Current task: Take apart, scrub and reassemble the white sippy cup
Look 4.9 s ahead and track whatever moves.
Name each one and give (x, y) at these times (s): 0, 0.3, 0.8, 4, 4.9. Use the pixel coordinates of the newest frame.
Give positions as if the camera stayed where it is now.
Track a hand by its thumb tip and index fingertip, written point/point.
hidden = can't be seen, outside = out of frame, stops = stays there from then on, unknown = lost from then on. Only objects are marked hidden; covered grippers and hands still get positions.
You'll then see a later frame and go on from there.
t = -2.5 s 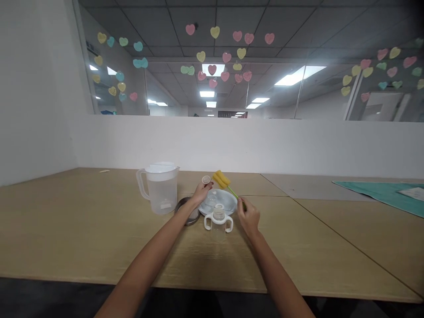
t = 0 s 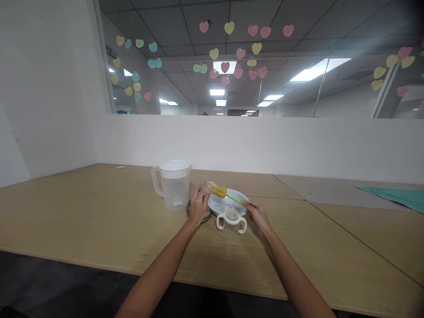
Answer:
yellow sponge brush with green handle: (228, 196) (238, 194) (241, 193) (253, 201) (246, 195)
clear dome cap: (209, 187) (198, 195) (201, 200) hidden (200, 199)
left hand: (207, 193)/(206, 183) (199, 198)/(201, 189) (200, 200)/(200, 193) (237, 183)/(241, 180) (227, 211)/(232, 210)
right hand: (244, 203)/(241, 203) (253, 201)/(251, 201) (255, 201)/(253, 201) stops

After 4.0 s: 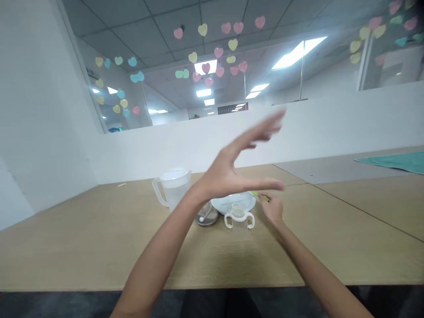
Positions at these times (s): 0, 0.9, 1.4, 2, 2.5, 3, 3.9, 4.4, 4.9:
yellow sponge brush with green handle: (257, 194) (249, 190) (249, 189) (249, 190) (249, 190) (249, 190) (242, 192) (243, 191) (245, 190)
clear silicone nipple: hidden hidden hidden hidden hidden (228, 197) (219, 189) (202, 199) (201, 206)
left hand: (236, 181)/(240, 177) (234, 210)/(238, 207) (236, 206)/(235, 203) (225, 205)/(231, 200) (226, 206)/(235, 205) (230, 203)/(231, 197) (219, 189)/(217, 178) (203, 200)/(200, 194) (202, 208)/(203, 198)

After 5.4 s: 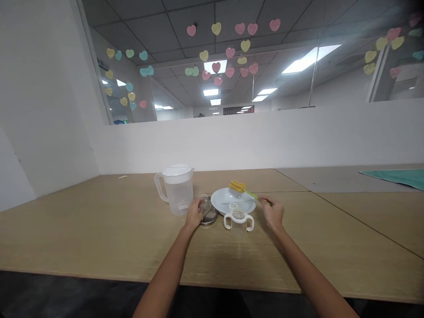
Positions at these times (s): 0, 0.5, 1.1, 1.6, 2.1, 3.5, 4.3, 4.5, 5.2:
yellow sponge brush with green handle: (246, 192) (247, 190) (242, 194) (235, 194) (236, 195) (256, 185) (238, 200) (235, 200) hidden
clear sippy cup with white handles: (238, 222) (238, 222) (238, 222) (238, 222) (238, 222) (232, 199) (217, 193) (219, 194) (245, 221)
white screw collar ring: (234, 206) (235, 206) (223, 189) (201, 199) (201, 209) stops
left hand: (202, 209)/(206, 200) (236, 209)/(238, 208) (223, 193)/(222, 187) (202, 201)/(201, 195) (201, 210)/(207, 210) (240, 205)/(234, 188) (225, 201)/(232, 194) (227, 200)/(234, 194) (249, 222)/(240, 205)
right hand: (262, 198)/(258, 198) (262, 197)/(259, 197) (260, 198)/(256, 199) (255, 198)/(253, 199) (255, 199)/(253, 200) (269, 194)/(269, 197) (251, 201)/(249, 203) (248, 202)/(246, 203) (257, 209)/(257, 210)

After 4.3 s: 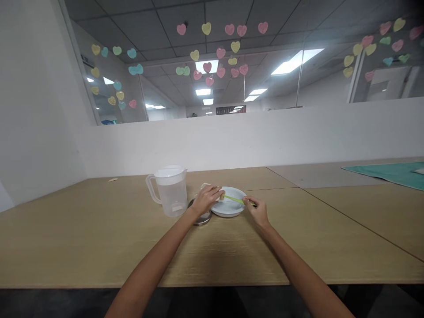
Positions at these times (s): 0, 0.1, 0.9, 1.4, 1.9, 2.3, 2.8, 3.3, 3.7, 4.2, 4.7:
clear sippy cup with white handles: (211, 193) (213, 194) (239, 219) (239, 224) stops
weighted straw with round top disc: hidden hidden hidden hidden hidden hidden hidden hidden (211, 191) (217, 200) (219, 203)
thin wire straw brush: hidden hidden (227, 204) (227, 204) (229, 204) (231, 206) (231, 205) (232, 204) (233, 202) (233, 199) (239, 195)
left hand: (219, 201)/(226, 193) (221, 200)/(228, 193) (242, 220)/(233, 204) (236, 224)/(230, 207) (205, 212)/(206, 212) (209, 211)/(208, 213) (206, 212)/(204, 217) (198, 211)/(201, 206) (211, 195)/(214, 193) (219, 202)/(222, 197) (219, 201)/(222, 198)
right hand: (244, 199)/(242, 201) (241, 200)/(240, 202) (250, 207)/(250, 208) (251, 202)/(251, 200) (246, 204)/(246, 200) (249, 204)/(248, 204) (250, 204)/(248, 204) (250, 202)/(249, 201) (250, 200)/(249, 198) (248, 198)/(245, 196) (258, 190)/(254, 192)

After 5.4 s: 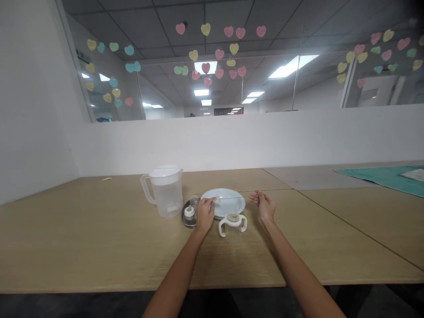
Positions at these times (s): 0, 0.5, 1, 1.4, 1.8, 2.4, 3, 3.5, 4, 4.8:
weighted straw with round top disc: (214, 201) (214, 203) (216, 204) (217, 203) (217, 204) (217, 204) (223, 204) stops
thin wire straw brush: (233, 198) (231, 197) (229, 200) (230, 200) (230, 200) (230, 200) (227, 203) (227, 202) (224, 204) (219, 208)
left hand: (213, 202)/(216, 199) (215, 203)/(217, 202) (218, 204)/(219, 203) (218, 204)/(220, 203) (218, 203)/(220, 202) (218, 203)/(220, 202) (222, 206)/(224, 204) (219, 204)/(223, 203) (227, 205)/(231, 205) (226, 204)/(230, 203)
right hand: (258, 190)/(256, 193) (248, 193)/(248, 191) (243, 194)/(241, 194) (243, 194)/(242, 194) (244, 194)/(242, 193) (244, 194)/(242, 193) (233, 201)/(230, 199) (246, 193)/(234, 201) (249, 199)/(231, 191) (238, 205)/(232, 196)

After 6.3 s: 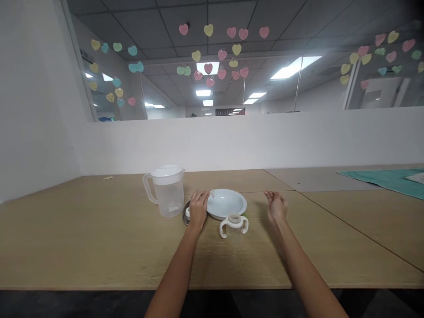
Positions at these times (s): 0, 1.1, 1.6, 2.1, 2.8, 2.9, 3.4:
weighted straw with round top disc: (211, 193) (221, 207) (222, 194) (228, 195) (234, 218) stops
thin wire straw brush: hidden (235, 200) (236, 200) (233, 201) (229, 202) stops
left hand: (210, 196)/(213, 194) (220, 206)/(222, 206) (221, 187)/(221, 186) (225, 190)/(225, 187) (234, 210)/(238, 210) (233, 210)/(236, 210) (196, 208)/(197, 203)
right hand: (271, 188)/(270, 194) (252, 196)/(250, 198) (249, 197)/(247, 200) (247, 197)/(245, 200) (245, 199)/(244, 202) (245, 199)/(244, 202) (247, 202)/(243, 201)

